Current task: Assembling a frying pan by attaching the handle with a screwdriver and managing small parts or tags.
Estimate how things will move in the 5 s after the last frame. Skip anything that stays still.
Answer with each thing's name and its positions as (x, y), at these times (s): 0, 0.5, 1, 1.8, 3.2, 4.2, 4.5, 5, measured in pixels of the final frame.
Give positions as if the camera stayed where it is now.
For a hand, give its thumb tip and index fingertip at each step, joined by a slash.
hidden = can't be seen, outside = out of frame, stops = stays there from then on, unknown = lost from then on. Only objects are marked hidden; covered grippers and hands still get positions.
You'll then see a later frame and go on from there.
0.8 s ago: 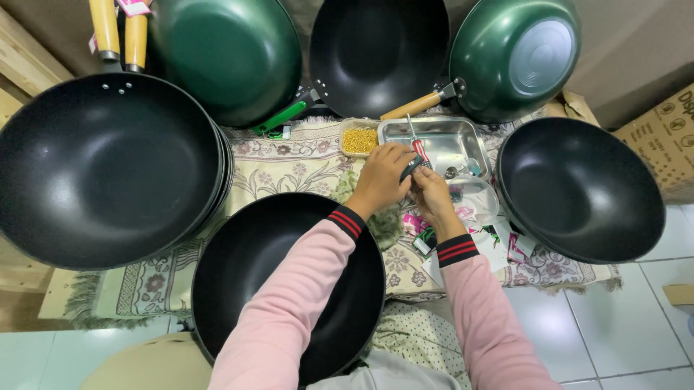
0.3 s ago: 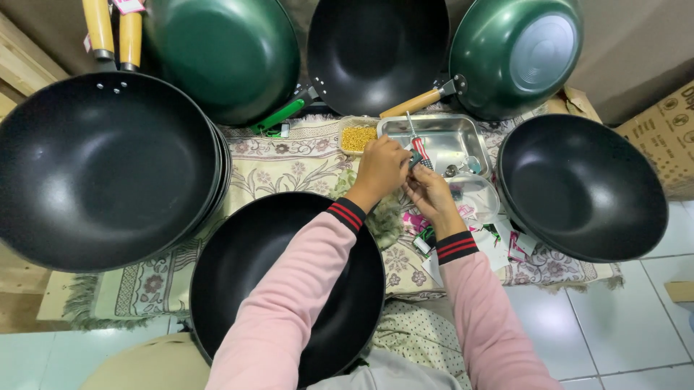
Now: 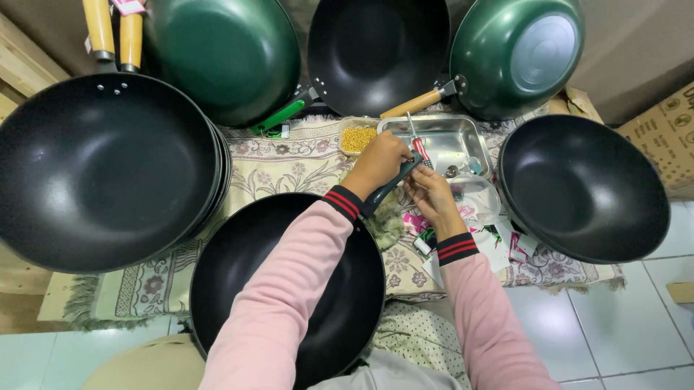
left hand: (404, 157)/(408, 161) (410, 166)/(408, 164) (411, 154)/(408, 155) (406, 154)/(409, 144) (405, 157)/(408, 148) (400, 153)/(398, 144) (403, 156)/(397, 145) (413, 163)/(411, 148)
right hand: (411, 171)/(409, 166) (414, 170)/(414, 167) (418, 169)/(413, 167) (420, 157)/(413, 166) (411, 169)/(413, 165) (411, 171)/(415, 167) (415, 168)/(419, 167) (417, 171)/(421, 170)

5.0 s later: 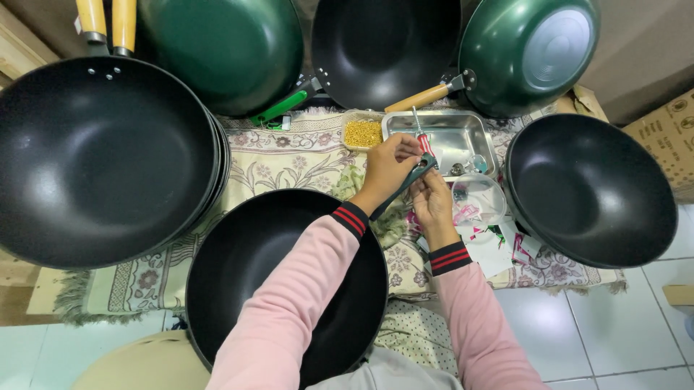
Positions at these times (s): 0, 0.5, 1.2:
small white paper tag: (406, 156) (409, 151) (415, 145)
left hand: (419, 160)/(418, 145) (423, 159)/(431, 155) (425, 163)/(432, 160)

